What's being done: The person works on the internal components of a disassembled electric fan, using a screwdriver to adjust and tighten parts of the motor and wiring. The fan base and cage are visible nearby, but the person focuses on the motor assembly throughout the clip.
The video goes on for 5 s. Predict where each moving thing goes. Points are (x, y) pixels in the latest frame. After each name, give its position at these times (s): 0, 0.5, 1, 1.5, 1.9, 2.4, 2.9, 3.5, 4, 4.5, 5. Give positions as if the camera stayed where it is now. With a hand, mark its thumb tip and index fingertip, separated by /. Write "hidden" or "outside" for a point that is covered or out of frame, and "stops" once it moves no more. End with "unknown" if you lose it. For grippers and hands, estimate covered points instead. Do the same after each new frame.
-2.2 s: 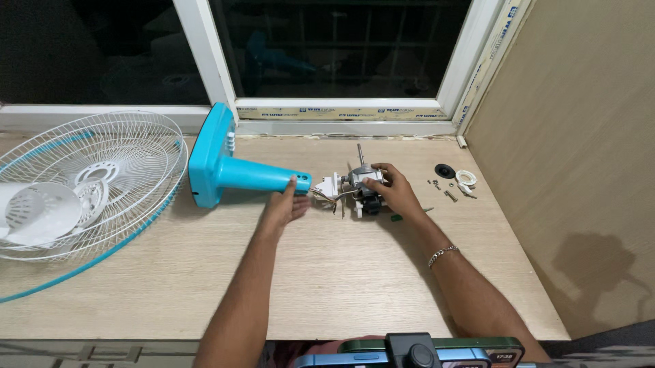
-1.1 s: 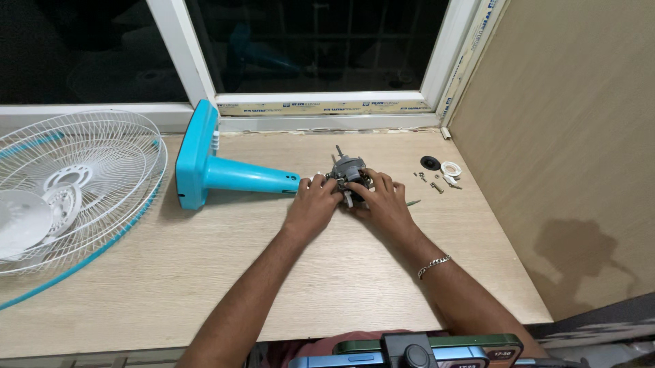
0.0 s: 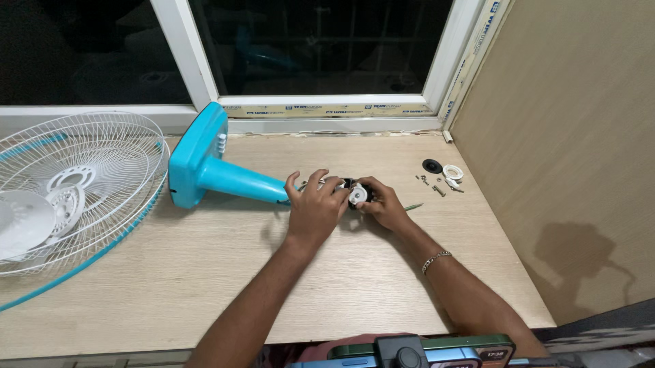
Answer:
left hand: (347, 197)/(343, 194) (337, 196)/(343, 195) (350, 195)/(341, 188) (346, 209)/(360, 174) (341, 200)/(340, 172) (346, 232)/(339, 196) (356, 207)/(346, 196) (351, 195)/(350, 194) (343, 199)/(348, 194) (344, 193)/(341, 191) (358, 211)/(351, 194)
right hand: (356, 204)/(355, 184) (361, 194)/(355, 173) (355, 198)/(358, 172) (361, 196)/(360, 185) (365, 194)/(362, 184) (366, 196)/(361, 187) (364, 197)/(362, 188) (362, 196)/(369, 174) (358, 198)/(364, 175) (360, 198)/(361, 184) (361, 199)/(359, 194)

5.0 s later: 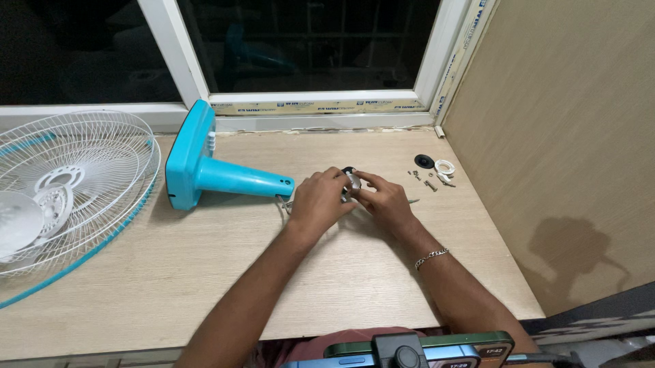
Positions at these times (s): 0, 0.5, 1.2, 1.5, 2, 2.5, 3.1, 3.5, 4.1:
fan motor assembly with white bracket: (347, 184) (334, 186) (333, 184) (338, 183) (334, 181) stops
left hand: (351, 208)/(345, 191) (325, 203)/(313, 179) (321, 168)/(301, 148) (325, 168)/(320, 148) (346, 192)/(357, 201) (347, 191)/(352, 195) (345, 191)/(346, 193) (347, 185)/(350, 204) (347, 181)/(364, 201)
right hand: (354, 195)/(352, 191) (354, 192)/(350, 190) (358, 188)/(357, 186) (361, 182)/(360, 177) (358, 189)/(356, 185) (355, 194)/(356, 165) (353, 194)/(354, 173) (361, 196)/(357, 172) (426, 172)/(426, 168)

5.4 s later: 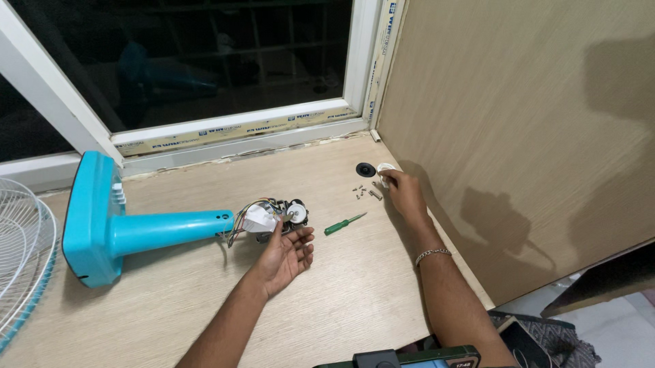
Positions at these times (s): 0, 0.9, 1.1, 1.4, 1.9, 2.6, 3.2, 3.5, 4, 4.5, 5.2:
fan motor assembly with white bracket: (274, 218) (275, 218) (276, 218) (275, 217) (282, 218) (285, 208) (271, 216) (274, 217) (272, 220) (272, 220) (284, 223)
left hand: (280, 218)/(312, 233) (280, 216)/(311, 233) (281, 217)/(310, 233) (294, 226)/(307, 242) (293, 233)/(286, 211) (287, 231)/(277, 219) (289, 234)/(247, 200) (281, 228)/(254, 203) (315, 256)/(301, 245) (347, 236)/(339, 222) (297, 206)/(286, 191)
right hand: (388, 179)/(383, 172) (371, 196)/(371, 192) (372, 196)/(372, 192) (371, 196)/(371, 193) (369, 199)/(370, 196) (372, 196)/(376, 193) (376, 197)/(377, 199) (376, 200)/(378, 195) (393, 194)/(394, 186) (389, 206)/(390, 206) (314, 199)/(317, 194)

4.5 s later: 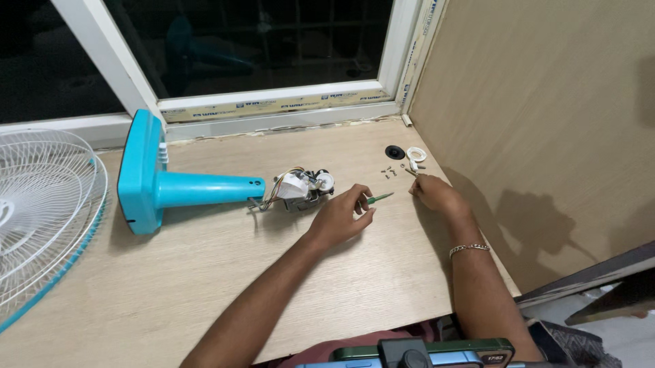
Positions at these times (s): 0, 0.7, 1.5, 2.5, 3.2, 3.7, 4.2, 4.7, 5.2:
left hand: (374, 211)/(367, 197) (330, 175)/(320, 160) (291, 197)/(286, 180) (296, 208)/(284, 188) (310, 219)/(285, 191) (300, 216)/(286, 189) (293, 208)/(288, 188) (293, 211)/(288, 191) (294, 205)/(288, 189)
right hand: (415, 189)/(416, 190) (343, 174)/(347, 170) (313, 197)/(314, 174) (314, 195)/(314, 175) (316, 194)/(315, 172) (318, 196)/(316, 174) (323, 197)/(313, 184) (317, 197)/(314, 184) (317, 197)/(314, 184)

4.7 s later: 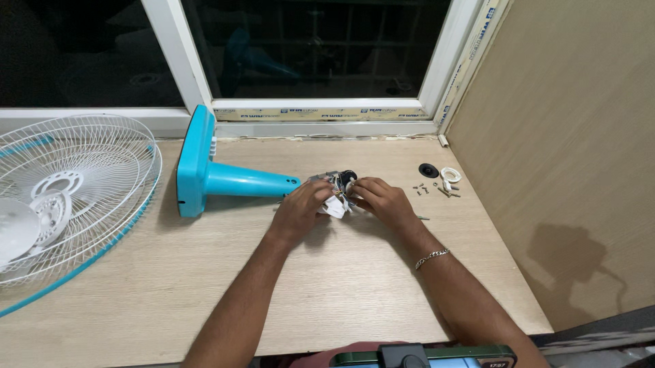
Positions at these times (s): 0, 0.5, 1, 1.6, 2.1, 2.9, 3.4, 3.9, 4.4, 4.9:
fan motor assembly with white bracket: (338, 191) (338, 192) (336, 194) (338, 195) (348, 197) (357, 195) (335, 185) stops
small metal screw: hidden hidden hidden hidden hidden hidden (311, 227) (316, 222) (308, 223) (333, 203)
left hand: (331, 210)/(331, 190) (333, 205)/(330, 188) (336, 212)/(333, 192) (326, 215)/(331, 186) (359, 219)/(350, 189) (353, 217)/(356, 195) (333, 197)/(336, 180) (342, 205)/(339, 190) (344, 203)/(338, 192) (329, 197)/(331, 190)
right hand: (355, 200)/(353, 188) (354, 200)/(354, 188) (356, 205)/(353, 192) (353, 207)/(355, 179) (356, 205)/(354, 181) (355, 199)/(358, 179) (341, 208)/(347, 206) (317, 223)/(318, 220) (308, 221)/(308, 222) (335, 207)/(335, 207)

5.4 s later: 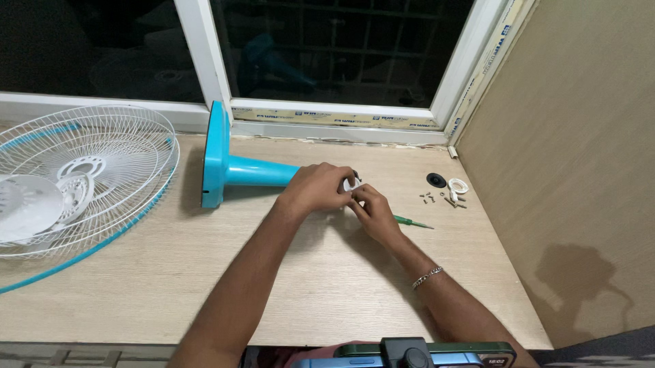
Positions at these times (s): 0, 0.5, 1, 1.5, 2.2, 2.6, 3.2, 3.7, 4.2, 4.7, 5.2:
right hand: (349, 202)/(348, 199) (351, 196)/(348, 195) (360, 187)/(354, 182) (358, 187)/(352, 186) (356, 189)/(354, 184) stops

